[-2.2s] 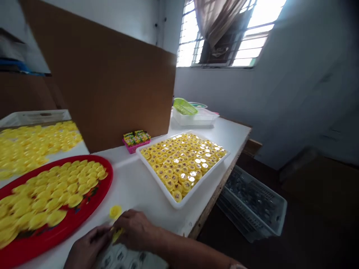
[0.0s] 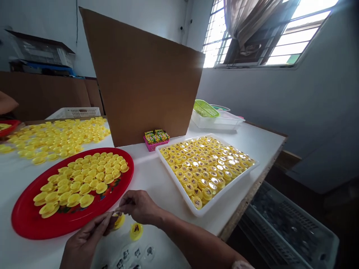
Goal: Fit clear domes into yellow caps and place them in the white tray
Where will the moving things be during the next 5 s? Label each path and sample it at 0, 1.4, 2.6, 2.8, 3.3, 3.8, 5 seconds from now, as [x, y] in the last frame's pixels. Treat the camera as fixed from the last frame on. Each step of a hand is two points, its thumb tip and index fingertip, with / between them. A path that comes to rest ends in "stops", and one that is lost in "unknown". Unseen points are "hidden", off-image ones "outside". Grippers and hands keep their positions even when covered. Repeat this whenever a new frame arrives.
yellow cap: [118, 220] [118, 220] [118, 220] [118, 220] [118, 220] [125, 216] [125, 213]
clear dome with picture: [117, 214] [117, 213] [116, 215] [115, 216] [131, 203] [123, 215] [122, 213]
left hand: [109, 218]/[110, 212] [114, 215]/[114, 208] [110, 215]/[108, 213] [114, 214]/[111, 214] [111, 218]/[106, 213] [126, 218]/[126, 211] [122, 211]/[122, 209]
right hand: [116, 211]/[119, 208] [118, 209]/[119, 208] [118, 218]/[116, 210] [117, 220]/[113, 211] [128, 210]/[123, 200] [129, 215]/[119, 216] [128, 214]/[125, 221]

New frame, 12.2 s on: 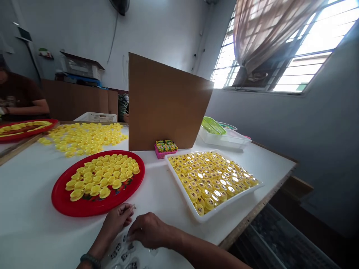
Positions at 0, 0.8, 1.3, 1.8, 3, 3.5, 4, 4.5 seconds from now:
yellow cap: hidden hidden hidden hidden hidden [120, 185] [139, 202] [141, 212]
clear dome with picture: hidden [147, 204] [145, 210] [143, 206] [133, 238] [137, 227] [153, 197] [150, 203]
left hand: [136, 205]/[135, 208] [142, 223]/[135, 232] [145, 208]/[141, 208] [143, 206]/[137, 204] [121, 183]/[120, 180] [123, 185]/[119, 183] [141, 201]/[138, 199] [144, 215]/[142, 207]
right hand: [131, 239]/[128, 237] [146, 206]/[142, 204] [146, 209]/[140, 207] [144, 206]/[140, 206] [129, 253]/[129, 241] [132, 241]/[130, 224] [152, 202]/[148, 193] [150, 207]/[147, 200]

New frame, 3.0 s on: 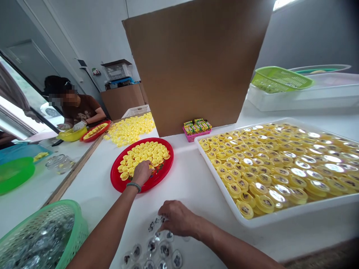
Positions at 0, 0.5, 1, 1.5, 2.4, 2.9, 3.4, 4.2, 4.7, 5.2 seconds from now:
yellow cap: hidden [150, 170] [165, 188] [169, 197] [172, 200] [174, 201] [174, 196] [181, 186] stops
clear dome with picture: [163, 219] [163, 212] [175, 186] [177, 189] [172, 198] [174, 200] [175, 196] [181, 185] stops
left hand: [151, 169]/[150, 165] [152, 170]/[150, 168] [167, 187]/[165, 185] [171, 201]/[169, 193] [168, 198]/[170, 194] [173, 196]/[170, 191] [173, 197]/[169, 192] [163, 183]/[162, 182] [142, 172]/[139, 173] [143, 176]/[143, 174]
right hand: [160, 232]/[160, 221] [159, 224]/[158, 208] [176, 192]/[170, 182] [176, 194]/[172, 187] [174, 202]/[167, 198] [172, 207]/[170, 197] [172, 204]/[169, 198] [179, 190]/[180, 187] [182, 188]/[181, 187] [173, 198]/[171, 198]

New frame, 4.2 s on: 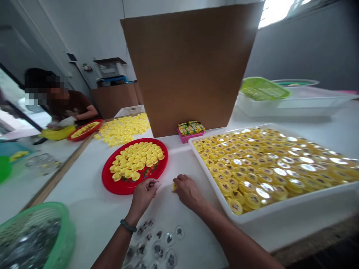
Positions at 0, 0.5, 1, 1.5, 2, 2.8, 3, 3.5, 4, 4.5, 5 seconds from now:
yellow cap: hidden hidden [136, 176] [136, 177] [156, 199] [156, 202] stops
clear dome with picture: hidden hidden hidden hidden [165, 200] [133, 190] [118, 190] [112, 190] [118, 188] stops
left hand: [157, 183]/[156, 183] [136, 173]/[133, 174] [137, 177]/[136, 175] [139, 177]/[137, 175] [160, 200]/[159, 196] [133, 190]/[133, 185] [118, 188]/[117, 183] [110, 185]/[111, 184] [116, 185]/[116, 183] [112, 186]/[112, 184] [115, 186]/[115, 183]
right hand: [174, 191]/[174, 188] [176, 189]/[175, 188] [167, 199]/[166, 198] [176, 238]/[173, 231] [164, 202]/[165, 203] [192, 208]/[183, 204] [193, 219]/[185, 220] [154, 186]/[151, 188] [149, 158]/[149, 160] [150, 177]/[146, 182] [137, 160]/[135, 162]

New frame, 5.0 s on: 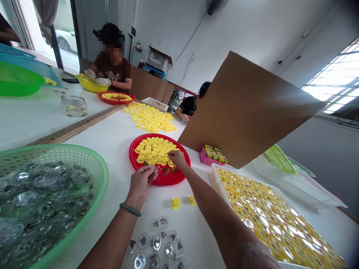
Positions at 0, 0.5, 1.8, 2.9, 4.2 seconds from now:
clear dome with picture: [155, 172] [179, 185] [190, 197] [181, 201] [180, 208]
left hand: [155, 168]/[154, 166] [182, 187]/[179, 181] [179, 205]/[181, 190] [177, 203]/[178, 200] [185, 206]/[179, 205]
right hand: [171, 155]/[168, 155] [181, 185]/[178, 183] [189, 200]/[188, 192] [186, 207]/[181, 200] [180, 211]/[178, 205]

